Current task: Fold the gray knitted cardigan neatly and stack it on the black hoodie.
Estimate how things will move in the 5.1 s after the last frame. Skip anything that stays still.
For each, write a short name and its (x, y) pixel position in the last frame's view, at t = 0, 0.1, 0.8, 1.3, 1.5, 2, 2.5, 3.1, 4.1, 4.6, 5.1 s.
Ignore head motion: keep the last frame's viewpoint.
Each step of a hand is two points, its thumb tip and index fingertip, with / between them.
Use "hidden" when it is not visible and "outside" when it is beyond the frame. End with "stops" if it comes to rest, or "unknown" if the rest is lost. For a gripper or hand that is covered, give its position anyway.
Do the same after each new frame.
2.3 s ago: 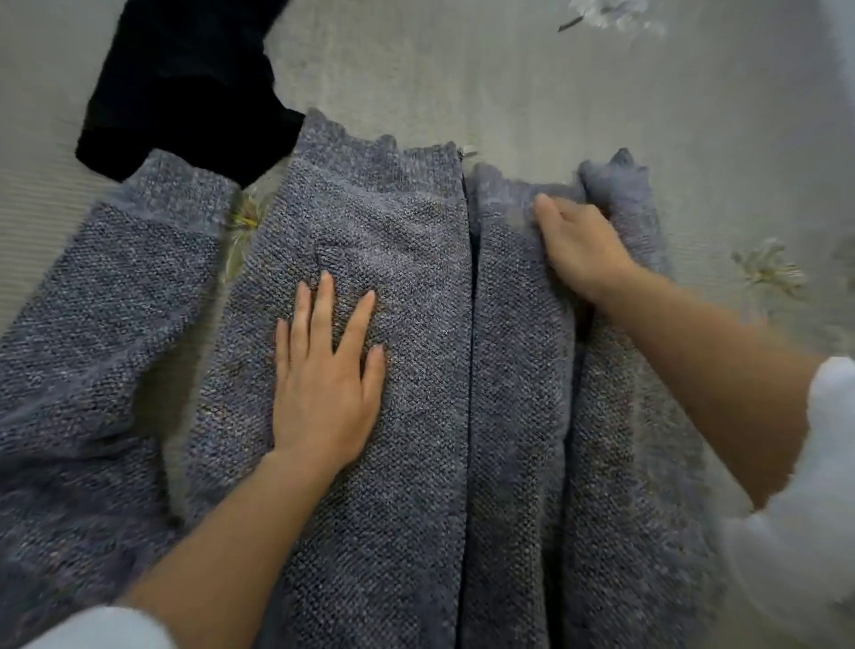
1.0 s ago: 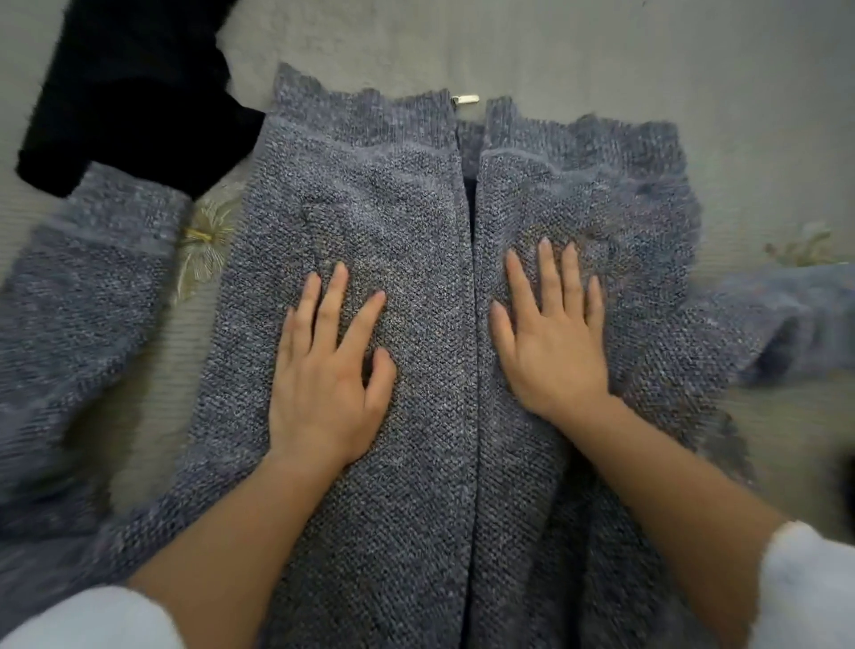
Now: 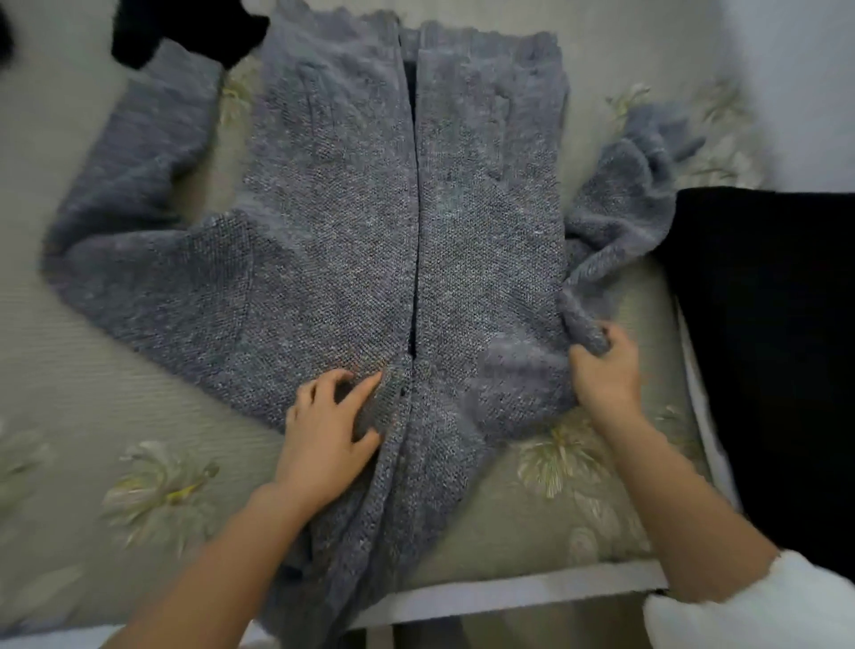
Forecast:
gray knitted cardigan: (401, 261) (404, 268) (398, 272) (395, 286) (390, 292) (375, 311) (395, 250) (388, 302) (419, 292) (439, 293) (431, 293)
left hand: (376, 422)/(375, 368) (368, 432)/(378, 383) (364, 450)/(404, 387) (359, 465)/(384, 440) (264, 489)/(281, 481) outside (357, 458)/(351, 376) (356, 448)/(330, 455) (583, 365)/(569, 314) (615, 389)/(592, 334) (573, 406)/(562, 400)
right hand: (574, 351)/(584, 330) (613, 362)/(622, 337) (443, 353)/(435, 327) (419, 405)/(415, 386) (489, 484)/(474, 459) (465, 483)/(460, 508) (457, 442)/(475, 375) (486, 418)/(479, 408) (648, 261)/(669, 259) unknown

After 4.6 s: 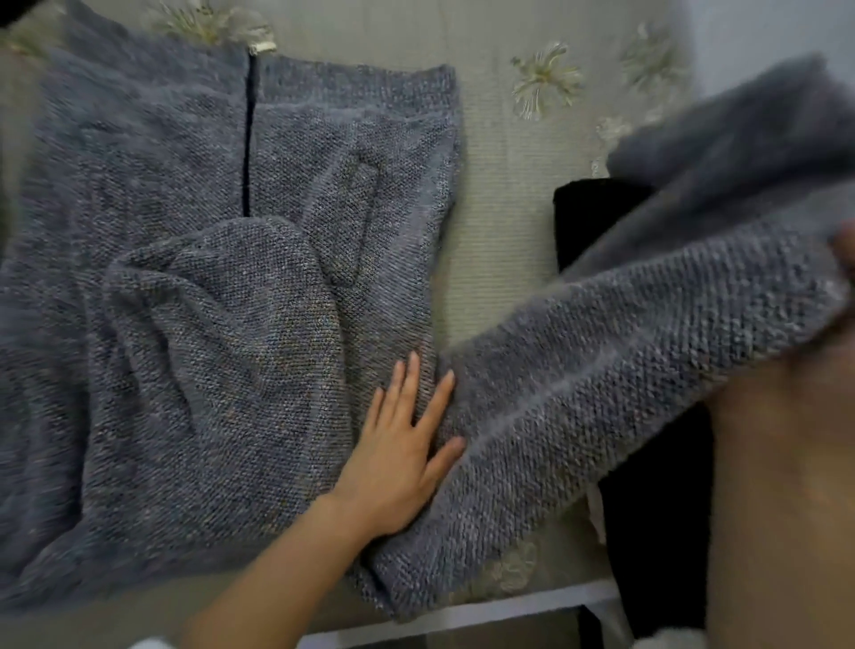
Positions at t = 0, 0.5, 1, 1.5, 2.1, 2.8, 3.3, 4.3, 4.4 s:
gray knitted cardigan: (254, 321) (229, 328) (234, 317) (232, 319) (195, 339) (115, 332) (23, 334) (143, 306) (182, 299)
left hand: (461, 434)/(447, 365) (410, 455)/(418, 436) (386, 501)/(383, 496) (378, 544)/(384, 538) (69, 438)/(80, 431) outside outside (107, 408)/(102, 340) (165, 418)/(161, 343)

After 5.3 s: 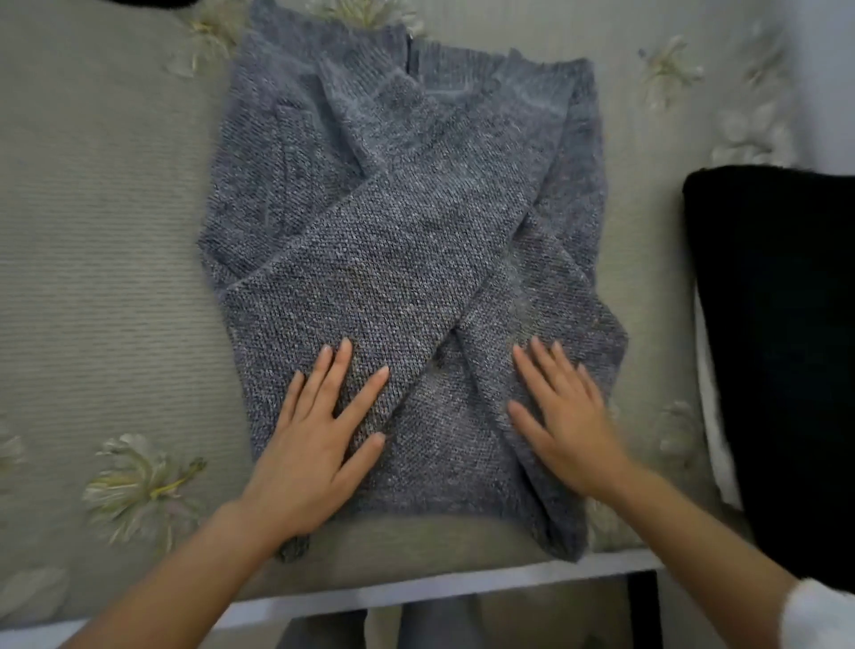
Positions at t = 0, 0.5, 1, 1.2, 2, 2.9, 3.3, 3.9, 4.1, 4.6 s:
gray knitted cardigan: (414, 288) (414, 288) (424, 296) (449, 360) (446, 418) (427, 370) (435, 354) (429, 353) (427, 357) (449, 374)
left hand: (383, 429)/(382, 362) (303, 532)/(337, 443) (308, 515)/(333, 470) (312, 615)/(322, 604) (253, 360)/(217, 334) (271, 225)/(263, 221) (341, 243)/(320, 204) (295, 334)/(267, 282) (267, 347)/(183, 323) (283, 369)/(281, 384)
right hand: (507, 402)/(519, 341) (534, 533)/(519, 441) (572, 492)/(531, 435) (624, 576)/(570, 512) (655, 329)/(654, 307) (548, 233)/(568, 236) (536, 246)/(546, 218) (588, 328)/(598, 280) (594, 345)/(631, 338) (644, 390)/(624, 373)

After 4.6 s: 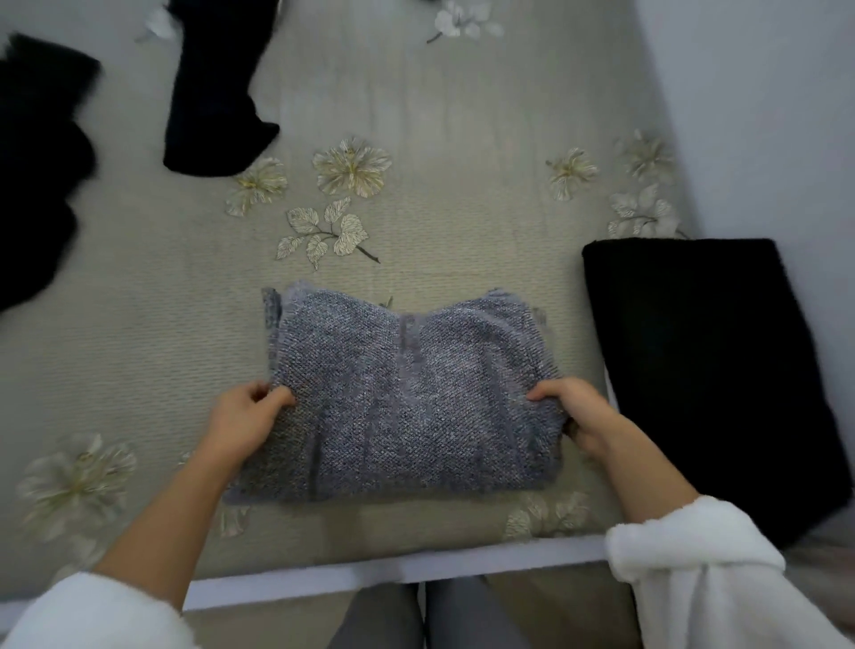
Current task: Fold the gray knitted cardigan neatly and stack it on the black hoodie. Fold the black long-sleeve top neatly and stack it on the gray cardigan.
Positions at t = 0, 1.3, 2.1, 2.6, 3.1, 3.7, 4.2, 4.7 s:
gray knitted cardigan: (407, 399) (735, 373) (695, 349) stops
black long-sleeve top: (37, 167) (37, 167) (37, 167) (37, 167) (37, 167) (37, 167) (65, 203) outside
left hand: (294, 395)/(292, 404) (744, 346)/(739, 305) (650, 442)/(672, 405) (311, 506)/(293, 434) outside outside outside outside
right hand: (525, 399)/(519, 389) (806, 504)/(790, 499) (696, 502)/(735, 464) (407, 497)/(433, 444) outside/(13, 502) outside outside/(7, 289) outside

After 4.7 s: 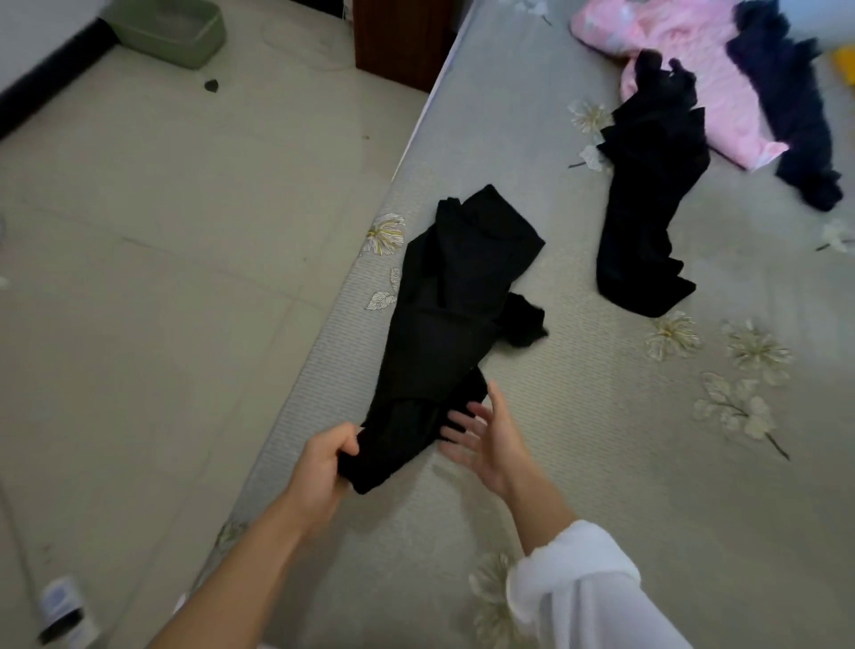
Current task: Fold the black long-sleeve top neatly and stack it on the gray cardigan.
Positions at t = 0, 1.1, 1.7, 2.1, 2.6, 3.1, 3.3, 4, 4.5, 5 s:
black long-sleeve top: (448, 328) (728, 574) outside outside outside (780, 468) (798, 447) outside outside (693, 484)
right hand: (474, 384)/(457, 401) outside outside outside unknown

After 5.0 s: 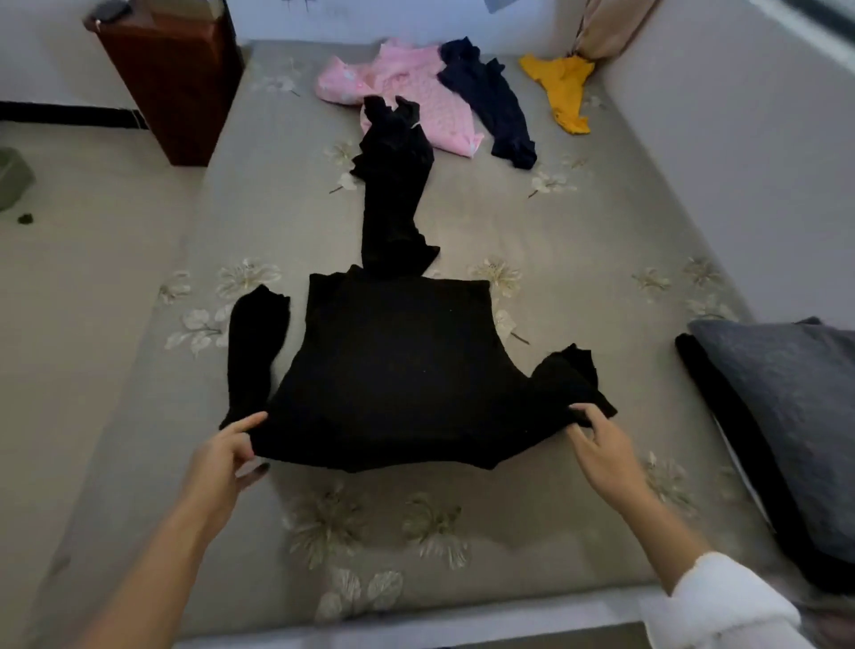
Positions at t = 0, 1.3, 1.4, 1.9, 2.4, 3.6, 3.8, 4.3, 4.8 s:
black long-sleeve top: (398, 375) (387, 426) (387, 426) (427, 416) (441, 403) (385, 428) (385, 428) (366, 422) (353, 416)
left hand: (251, 457)/(270, 419) (446, 504)/(432, 468) (493, 499)/(478, 461) (518, 511)/(492, 469) (521, 516)/(499, 472) (318, 494)/(326, 477) (224, 477)/(215, 461) (206, 434)/(215, 436) (167, 473)/(163, 474)
right hand: (566, 421)/(559, 410) (570, 495)/(569, 496) (573, 469)/(573, 472) (595, 406)/(590, 401) (615, 378)/(642, 357) (389, 465)/(394, 432) (304, 472)/(313, 427) (277, 495)/(297, 435) (246, 424)/(254, 416)

